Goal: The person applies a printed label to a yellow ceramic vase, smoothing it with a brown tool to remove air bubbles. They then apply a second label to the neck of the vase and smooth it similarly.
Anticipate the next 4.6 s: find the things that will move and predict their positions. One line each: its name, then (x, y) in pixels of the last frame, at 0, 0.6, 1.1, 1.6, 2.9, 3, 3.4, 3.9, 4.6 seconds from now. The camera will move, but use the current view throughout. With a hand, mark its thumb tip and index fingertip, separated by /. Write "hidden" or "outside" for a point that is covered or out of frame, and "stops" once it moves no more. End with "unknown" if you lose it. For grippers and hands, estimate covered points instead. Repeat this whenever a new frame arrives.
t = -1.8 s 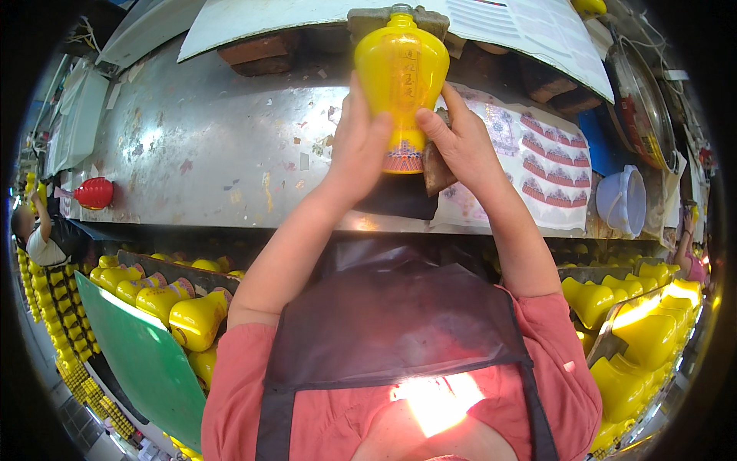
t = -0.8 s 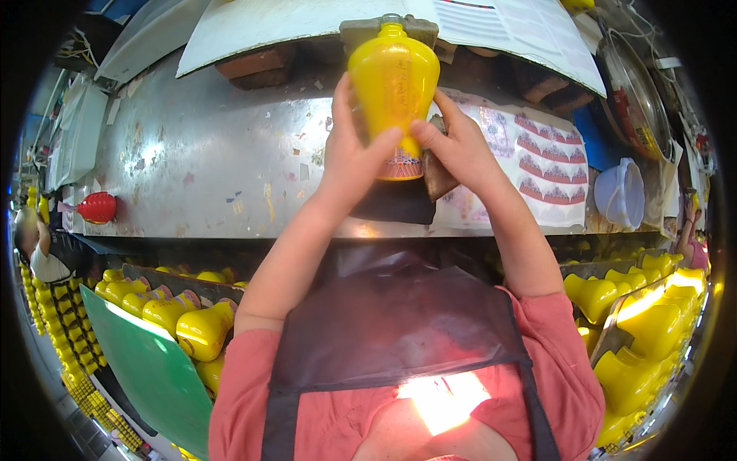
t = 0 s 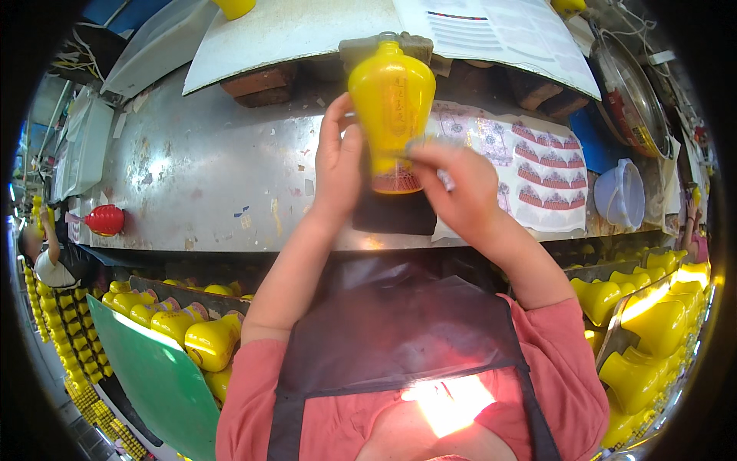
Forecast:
brown smoothing scraper: (412, 153) (441, 73) (431, 153) (435, 155) (405, 57) (413, 39) (449, 55) (394, 169) (413, 176)
left hand: (367, 129)/(342, 91) (391, 93)/(365, 58) (378, 67)/(378, 59) (381, 64)/(378, 61) (407, 103)/(371, 47) (410, 97)/(375, 49) (392, 62)/(389, 57) (377, 53)/(383, 51) (383, 78)/(371, 59)
right hand: (416, 171)/(413, 154) (449, 79)/(449, 57) (407, 105)/(401, 68) (405, 115)/(398, 64) (410, 55)/(410, 28) (410, 44)/(412, 22) (434, 80)/(423, 64) (385, 206)/(371, 194) (424, 185)/(424, 177)

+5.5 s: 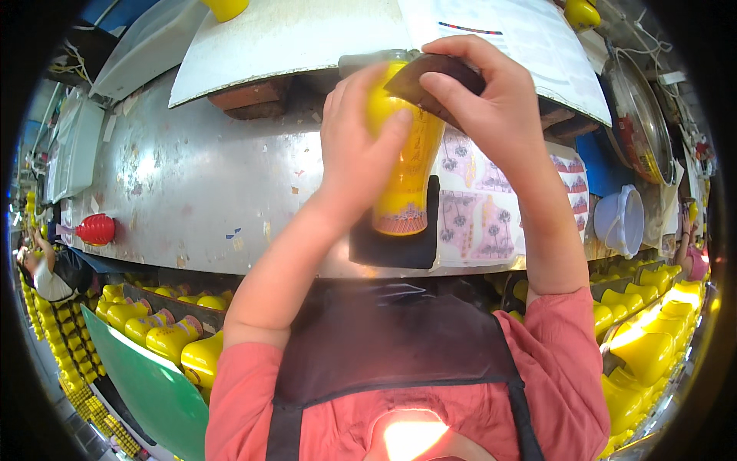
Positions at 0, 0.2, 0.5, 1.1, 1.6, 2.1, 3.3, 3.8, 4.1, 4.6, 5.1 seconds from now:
brown smoothing scraper: (426, 83) (432, 64) (447, 187) (453, 180) (454, 179) (452, 179) (421, 190) (440, 194) (443, 163) (414, 224) (459, 150)
left hand: (402, 110)/(386, 74) (395, 90)/(387, 71) (385, 89)/(388, 80) (382, 86)/(385, 79) (386, 91)/(387, 78) (393, 96)/(385, 79) (409, 117)/(390, 75) (400, 136)/(367, 78) (406, 163)/(338, 101) (411, 155)/(345, 97) (417, 165)/(343, 97)
right hand: (435, 73)/(437, 48) (440, 50)/(435, 37) (427, 124)/(423, 101) (419, 135)/(411, 96) (417, 135)/(408, 87) (421, 127)/(423, 88) (431, 219)/(427, 215) (442, 201)/(447, 186) (455, 171)/(464, 151) (433, 256)/(418, 247) (460, 151)/(476, 131)

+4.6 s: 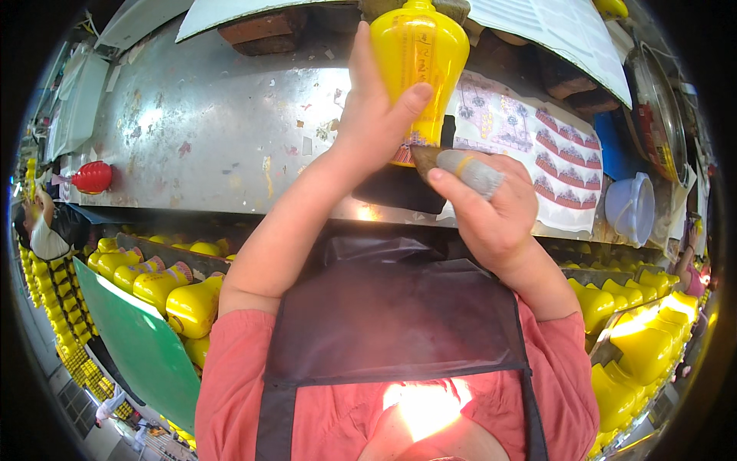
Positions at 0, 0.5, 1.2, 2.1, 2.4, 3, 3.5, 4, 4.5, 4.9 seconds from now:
brown smoothing scraper: (427, 159) (479, 92) (437, 8) (456, 128) (395, 147) (466, 95) outside (460, 12) (485, 81) (446, 98)
left hand: (429, 88)/(362, 31) (434, 102)/(360, 31) (436, 103)/(370, 38) (397, 111)/(372, 39) (385, 98)/(372, 41) (407, 109)/(373, 54) (411, 123)/(364, 52) (412, 126)/(368, 56) (433, 163)/(396, 64) (420, 157)/(374, 64)
right hand: (445, 199)/(431, 182) (480, 93)/(498, 75) outside (454, 148)/(462, 143) (417, 171)/(401, 154) (471, 95)/(488, 80) outside outside (484, 90)/(497, 86) (446, 126)/(459, 118)

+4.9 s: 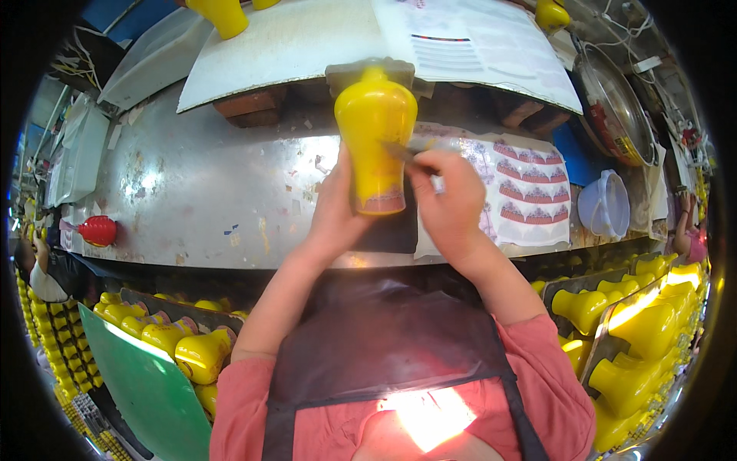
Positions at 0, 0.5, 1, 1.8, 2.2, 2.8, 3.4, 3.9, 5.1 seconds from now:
brown smoothing scraper: (403, 153) (445, 174) (490, 223) (499, 265) (502, 286) hidden hidden (439, 155) (422, 195)
lotus flower decal label: (473, 216) (473, 216) (473, 216) (475, 224) (470, 229) (372, 114) (381, 138) stops
left hand: (391, 207)/(344, 132) (376, 202)/(333, 142) (381, 201)/(344, 137) (391, 203)/(346, 138) (390, 208)/(349, 138) (351, 132)/(334, 97) (375, 139)/(337, 99) (385, 165)/(341, 115) (367, 164)/(336, 113)
right hand: (407, 177)/(415, 168) (451, 150)/(441, 139) (488, 177)/(483, 172) (479, 262)/(476, 242) (484, 240)/(483, 242) (403, 163)/(404, 136) (403, 196)/(399, 172) (389, 96)/(403, 84) (391, 158)/(416, 91)

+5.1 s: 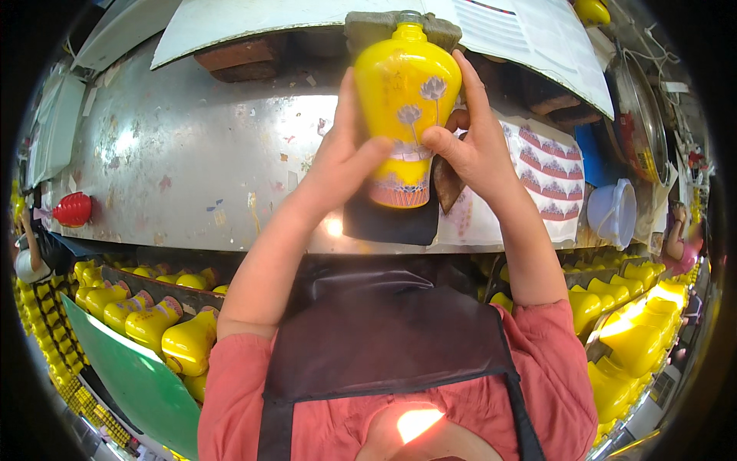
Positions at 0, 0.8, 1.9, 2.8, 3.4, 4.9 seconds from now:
brown smoothing scraper: (448, 182) (467, 178) (452, 168) (465, 198) (454, 202) (449, 202)
lotus flower decal label: (411, 112) (414, 107) (423, 110) (418, 109) (396, 106) (400, 105)
left hand: (388, 138)/(350, 70) (398, 127)/(342, 64) (424, 153)/(356, 66) (382, 142)/(352, 82) (389, 142)/(347, 75) (375, 139)/(350, 81)
right hand: (419, 135)/(452, 58) (435, 133)/(455, 57) (429, 111)/(420, 61) (435, 147)/(457, 72) (431, 138)/(449, 81) (425, 145)/(450, 84)

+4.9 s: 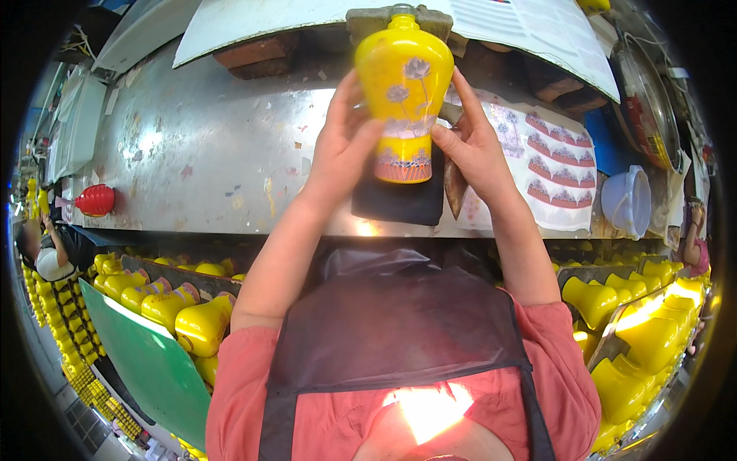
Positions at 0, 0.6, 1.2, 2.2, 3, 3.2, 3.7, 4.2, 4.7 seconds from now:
brown smoothing scraper: (455, 184) (448, 176) (445, 164) (457, 141) (467, 130) (472, 129) (460, 131) (465, 139) (467, 139)
lotus flower decal label: (403, 92) (402, 94) (407, 93) (415, 90) (422, 92) (426, 89) (418, 90) (419, 103) (414, 100)
left hand: (380, 125)/(356, 72) (399, 126)/(355, 66) (409, 104)/(379, 39) (430, 104)/(372, 36) (426, 108)/(390, 40) (425, 107)/(386, 40) (424, 105)/(380, 40) (399, 57)/(395, 30) (386, 63)/(386, 36)
right hand: (429, 129)/(451, 72) (426, 114)/(449, 67) (425, 107)/(451, 57) (431, 88)/(434, 40) (415, 67)/(435, 40) (432, 62)/(433, 36) (430, 83)/(412, 45) (435, 96)/(414, 54) (427, 90)/(416, 39)

